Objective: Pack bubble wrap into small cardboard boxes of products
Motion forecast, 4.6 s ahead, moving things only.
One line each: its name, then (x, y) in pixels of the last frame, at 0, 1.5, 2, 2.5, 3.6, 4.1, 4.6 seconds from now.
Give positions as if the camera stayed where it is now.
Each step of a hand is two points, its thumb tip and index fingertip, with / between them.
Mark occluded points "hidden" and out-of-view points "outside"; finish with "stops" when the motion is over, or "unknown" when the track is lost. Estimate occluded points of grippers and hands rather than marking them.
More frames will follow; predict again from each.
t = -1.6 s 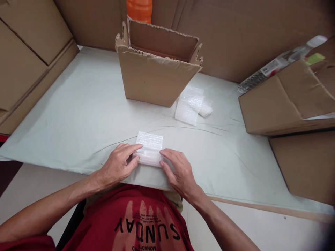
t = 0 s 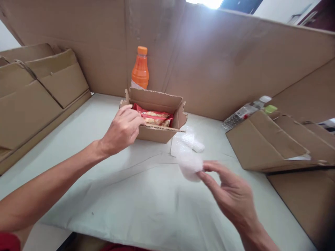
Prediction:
small cardboard box of red snack packets: (154, 120) (118, 180) outside outside (289, 193) stops
small cardboard box of white and blue snack bags: (24, 110) (24, 110) (24, 110) (24, 110) (24, 110) (24, 110) outside
folded bubble wrap piece: (189, 165) (128, 191) (274, 250) hidden hidden hidden hidden
spare bubble wrap sheet: (183, 143) (183, 143) (183, 143) (183, 143) (160, 124) (155, 125) (155, 125)
right hand: (200, 169)/(199, 167) (156, 221)/(157, 188) outside outside unknown

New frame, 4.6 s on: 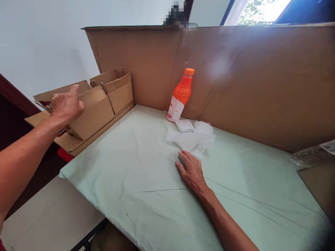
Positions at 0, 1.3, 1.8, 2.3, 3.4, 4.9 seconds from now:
small cardboard box of white and blue snack bags: (84, 113) (140, 153) (128, 153) (134, 151) (137, 152) (191, 146)
long bubble wrap strip: hidden hidden hidden (245, 200) (258, 215) (258, 215)
bubble wrap sheet: hidden hidden hidden (197, 150) (197, 150) (223, 190)
right hand: (177, 161)/(177, 153) (184, 194)/(179, 172) (207, 146)/(208, 142) (273, 244)/(271, 240) (252, 157)/(253, 153) (238, 220)/(228, 216)

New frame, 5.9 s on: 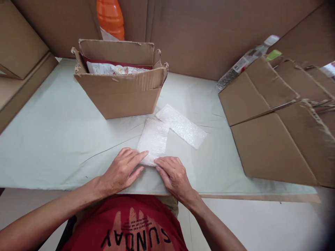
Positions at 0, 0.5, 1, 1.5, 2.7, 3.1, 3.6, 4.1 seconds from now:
long bubble wrap strip: (182, 126) (182, 126) (182, 126) (182, 126) (182, 126) (182, 126) (176, 121) (175, 65)
bubble wrap sheet: (153, 142) (149, 143) (146, 154) (144, 146) (128, 68) (126, 90) hidden hidden
left hand: (142, 164)/(149, 151) (139, 150)/(142, 143) (136, 158)/(142, 147) (132, 157)/(129, 138) (96, 107)/(90, 81) (94, 103)/(77, 77) (95, 105)/(60, 69) (84, 122)/(58, 99)
right hand: (158, 165)/(152, 162) (156, 165)/(152, 159) (159, 163)/(154, 156) (153, 154)/(148, 149) (131, 60)/(131, 66) (127, 80)/(123, 87) (180, 124)/(180, 119) (175, 71)/(174, 70)

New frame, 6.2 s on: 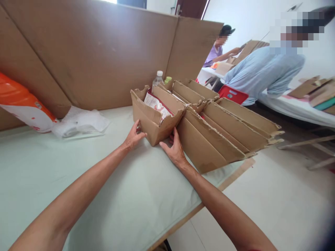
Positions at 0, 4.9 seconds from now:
right hand: (159, 143)/(173, 127) (116, 130)/(115, 130)

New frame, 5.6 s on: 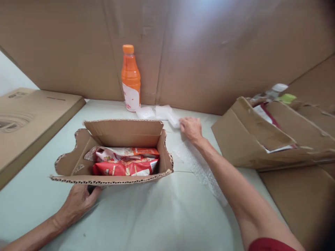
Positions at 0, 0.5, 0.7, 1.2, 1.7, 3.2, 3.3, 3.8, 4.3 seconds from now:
small cardboard box of red and white snack packets: (118, 153) (117, 152) (115, 154) (120, 146) (135, 127) stops
short bubble wrap strip: (170, 116) (191, 158) (186, 161) (186, 161) (186, 161) (171, 221) (175, 230) (199, 208) (194, 193)
left hand: (99, 183)/(91, 194) (98, 183)/(93, 185) (97, 183)/(93, 182) (109, 166)/(103, 158) (111, 173)/(111, 157) outside outside outside (206, 240)/(218, 225)
right hand: (180, 122)/(176, 120) (211, 160)/(208, 166) (188, 187)/(187, 187) (156, 175)/(156, 152) (203, 177)/(199, 167) (210, 198)/(209, 184) (207, 210)/(202, 191) (210, 200)/(204, 181) (204, 189)/(203, 174)

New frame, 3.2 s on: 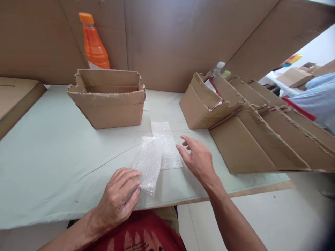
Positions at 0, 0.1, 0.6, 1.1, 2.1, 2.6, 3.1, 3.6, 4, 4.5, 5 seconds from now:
small cardboard box of red and white snack packets: (109, 100) (109, 100) (109, 100) (109, 100) (109, 100) (109, 100) (109, 100) (109, 100) (109, 100) (110, 127) (108, 147)
long bubble wrap strip: (167, 145) (167, 145) (167, 145) (167, 145) (173, 145) (164, 145) (164, 160) (154, 170) (157, 165) (199, 128) (89, 132)
short bubble wrap strip: (149, 164) (152, 168) (170, 156) (169, 151) (165, 156) (162, 153) (159, 160) (154, 168) (166, 165) (214, 127) (116, 133)
left hand: (135, 186)/(142, 186) (137, 191)/(145, 191) (169, 188)/(180, 186) (175, 172)/(182, 162) (161, 170)/(167, 161) (160, 160)/(161, 151) (150, 158)/(154, 149) (151, 168)/(145, 146) (116, 122)/(116, 97) (88, 153)/(101, 135) (72, 178)/(72, 161)
right hand: (177, 147)/(177, 140) (174, 153)/(172, 145) (176, 147)/(173, 137) (175, 146)/(174, 136) (177, 166)/(173, 167) (172, 163)/(165, 160) (168, 171)/(163, 164) (162, 175)/(158, 159) (167, 165)/(163, 164) (197, 139)/(204, 123) (122, 135)/(123, 138)

